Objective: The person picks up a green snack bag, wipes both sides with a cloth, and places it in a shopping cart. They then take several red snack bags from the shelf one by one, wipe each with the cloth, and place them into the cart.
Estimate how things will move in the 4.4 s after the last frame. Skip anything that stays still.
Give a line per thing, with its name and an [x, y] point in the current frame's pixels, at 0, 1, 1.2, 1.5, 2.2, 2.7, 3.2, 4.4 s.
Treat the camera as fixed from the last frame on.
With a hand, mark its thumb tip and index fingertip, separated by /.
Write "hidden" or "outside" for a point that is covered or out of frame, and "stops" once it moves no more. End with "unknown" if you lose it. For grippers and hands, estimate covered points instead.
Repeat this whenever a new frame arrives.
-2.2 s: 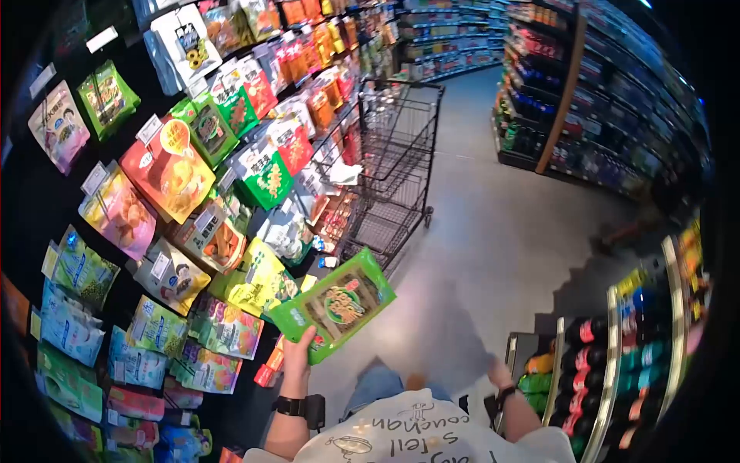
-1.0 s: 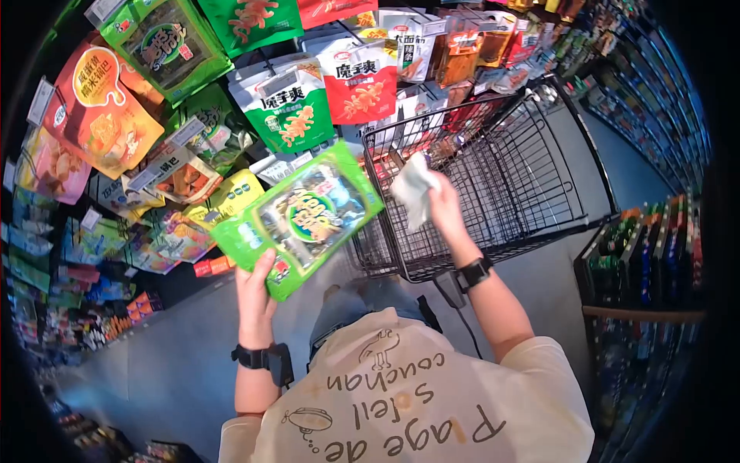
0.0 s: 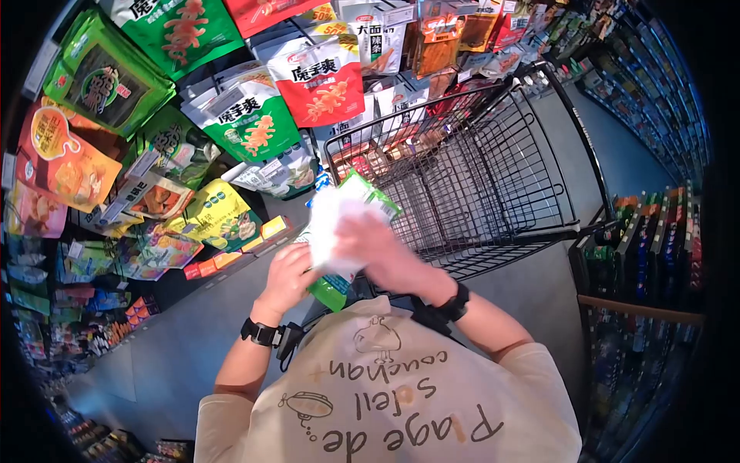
green seaweed snack bag: [356, 220] [226, 236] [213, 226] [189, 188] [159, 99] [134, 105] [134, 98] [88, 106]
white cloth: [335, 226] [354, 192] [365, 180] [458, 159] stops
left hand: [315, 276]/[324, 264] [137, 276]/[131, 258] [111, 247]/[108, 229] [78, 190]/[78, 171] unknown
right hand: [368, 257]/[333, 248] [338, 207]/[335, 176] [314, 197]/[325, 160] [148, 233]/[147, 163] [131, 92]/[115, 63] [109, 85]/[97, 57] [110, 84]/[100, 55] [357, 242]/[363, 239]

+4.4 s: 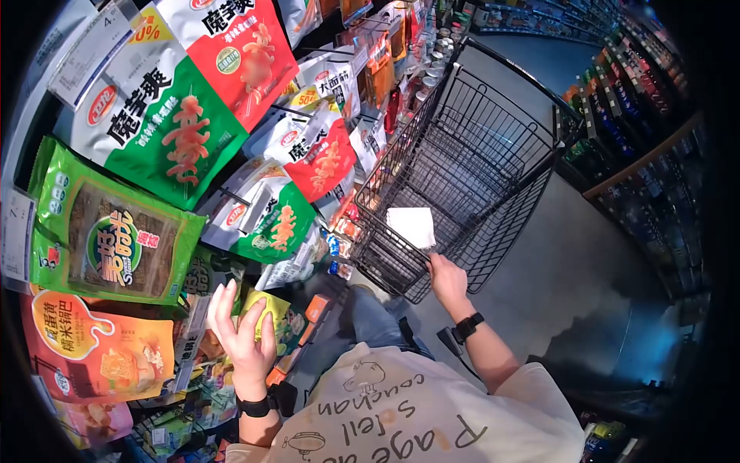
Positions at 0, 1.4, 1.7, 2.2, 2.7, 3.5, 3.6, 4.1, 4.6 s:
white cloth: [410, 227] [410, 227] [410, 227] [410, 227] [410, 227] [410, 227] [410, 227] [410, 227] [442, 160]
black wire shopping cart: [462, 174] [467, 121] [464, 119] [459, 120] [461, 119] [488, 116] stops
green and white konjac snack bag: [156, 122] [158, 149] [154, 171] [173, 131] [244, 175] [473, 81] [479, 86] [456, 106] [405, 114]
left hand: [262, 316]/[260, 302] [91, 126]/[92, 129] [81, 144]/[91, 143] [98, 141]/[91, 140] [158, 187]/[146, 177] [468, 56]/[466, 55] [476, 65]/[475, 64] [449, 89]/[451, 93] [403, 105]/[393, 102]
right hand: [430, 264]/[432, 259] [467, 166]/[471, 166] [467, 167]/[470, 165] [466, 168]/[466, 165] [467, 167]/[466, 157] [647, 99]/[637, 122] [651, 112]/[639, 133] [641, 101]/[634, 122] [476, 135]/[471, 135]

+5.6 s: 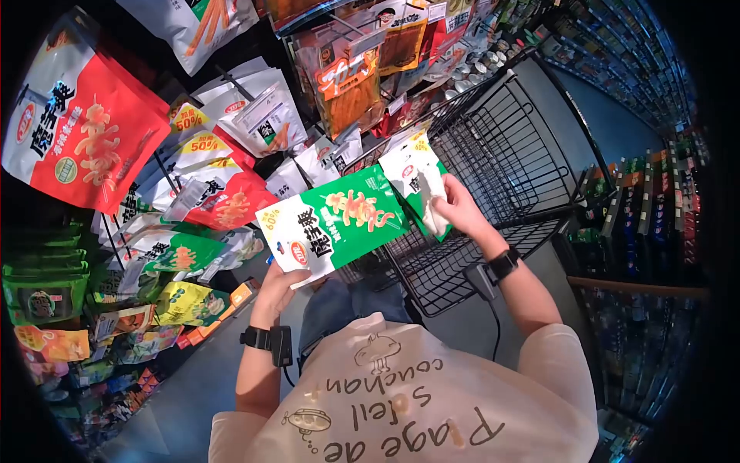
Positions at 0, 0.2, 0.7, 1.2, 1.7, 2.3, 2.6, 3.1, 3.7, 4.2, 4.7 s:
white cloth: [435, 211] [338, 227] [356, 199] [396, 200] [350, 247] [383, 217] [367, 242] [381, 237] stops
green and white konjac snack bag: [330, 226] [328, 223] [324, 233] [336, 226] [371, 231] [297, 267] [221, 278] [183, 300] [74, 272] [32, 267] [36, 255]
left hand: [308, 275]/[303, 247] [309, 274]/[304, 249] [296, 250]/[297, 242] [314, 250]/[320, 239] [337, 277]/[350, 267] [263, 278]/[262, 248] [193, 299]/[199, 260] [180, 305]/[171, 293] unknown
right hand: [433, 200]/[427, 191] [346, 253]/[342, 235] [348, 222]/[342, 196] [404, 209]/[398, 191] [369, 272]/[347, 252] [397, 237]/[387, 214] [374, 254]/[370, 230] [305, 275]/[300, 210] [118, 291]/[114, 261] [62, 290]/[61, 261] [57, 269]/[58, 243]

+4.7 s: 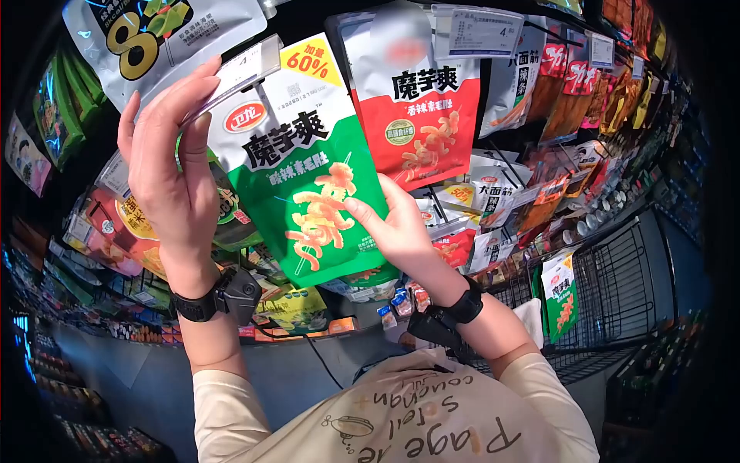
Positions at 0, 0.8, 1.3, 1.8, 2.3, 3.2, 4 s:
white cloth: [528, 321] [528, 321] [528, 321] [528, 321] [528, 321] [567, 289] [602, 325]
green and white konjac snack bag: [560, 294] [560, 294] [556, 288] [585, 279] [529, 269] [552, 313] [538, 331]
left hand: [200, 107]/[212, 84] [468, 263]/[487, 257] [533, 317]/[545, 311] [552, 321]/[546, 284] [519, 302]/[517, 284] [537, 333]/[540, 317] [513, 344]/[529, 338]
right hand: [347, 200]/[349, 178] [546, 267]/[548, 259] [541, 317]/[562, 289] [592, 291]/[590, 286] [558, 294]/[566, 284] [556, 306]/[565, 276] [596, 343]/[605, 323]

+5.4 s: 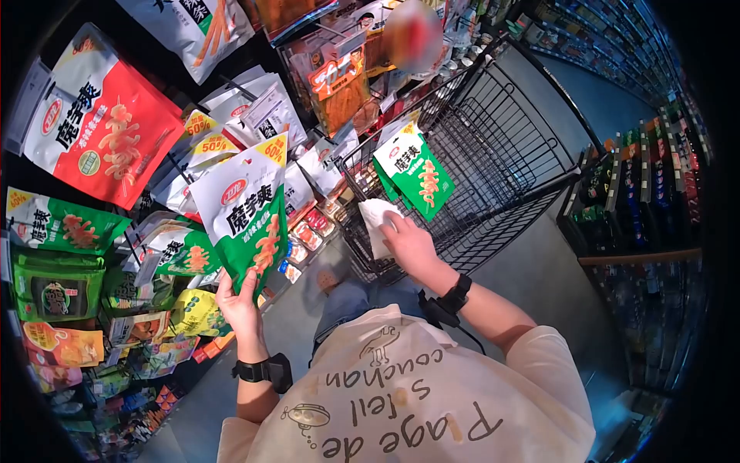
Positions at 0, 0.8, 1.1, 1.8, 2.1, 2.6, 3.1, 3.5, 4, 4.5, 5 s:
white cloth: [379, 225] [387, 228] [389, 229] stops
green and white konjac snack bag: [246, 214] [247, 201] [187, 204] [61, 251] [57, 242] [64, 226] stops
green and white konjac snack bag: [414, 170] [414, 170] [414, 170] [414, 170] [414, 170] [414, 170] [414, 170] [412, 163] [439, 153] [348, 150] [314, 204]
left hand: [252, 274]/[244, 262] [256, 271]/[245, 253] [135, 280]/[99, 261] unknown
right hand: [388, 248]/[383, 231] [336, 254]/[342, 189] [245, 265]/[249, 184] [97, 293]/[73, 229] [85, 275]/[62, 214] [144, 242]/[124, 206] [423, 176]/[427, 165] [409, 205]/[424, 164] [447, 169]/[452, 161] [426, 172]/[403, 165] [390, 218]/[387, 233]

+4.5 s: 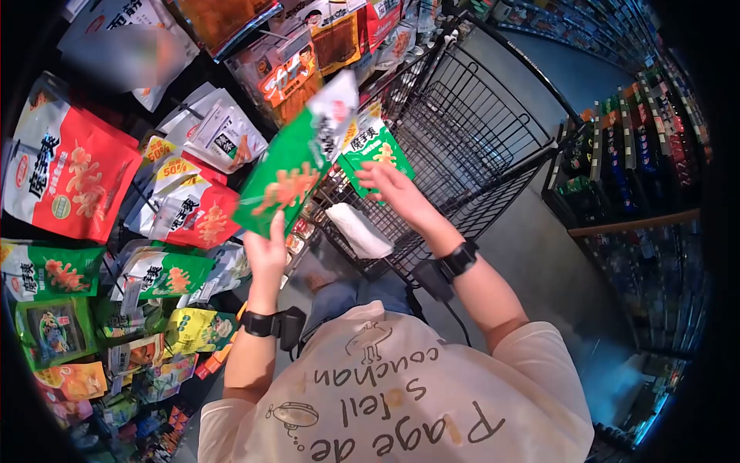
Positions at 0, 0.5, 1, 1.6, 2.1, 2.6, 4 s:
white cloth: [358, 230] [361, 233] [409, 207] [299, 240] [405, 204] [342, 217] [341, 237]
green and white konjac snack bag: [298, 156] [275, 214] [312, 218] [335, 224] [319, 223] [328, 236] [230, 218]
left hand: [278, 213]/[276, 198] [258, 254]/[251, 239] [279, 253]/[276, 235] [302, 252]/[300, 237] [291, 256]/[294, 242] [299, 275]/[307, 266] [213, 284]/[203, 272]
right hand: [380, 169]/[358, 164] [357, 217]/[358, 232] [415, 196]/[409, 180] [300, 270]/[282, 244] [415, 194]/[408, 183] [358, 228]/[345, 212] [359, 239]/[349, 208]

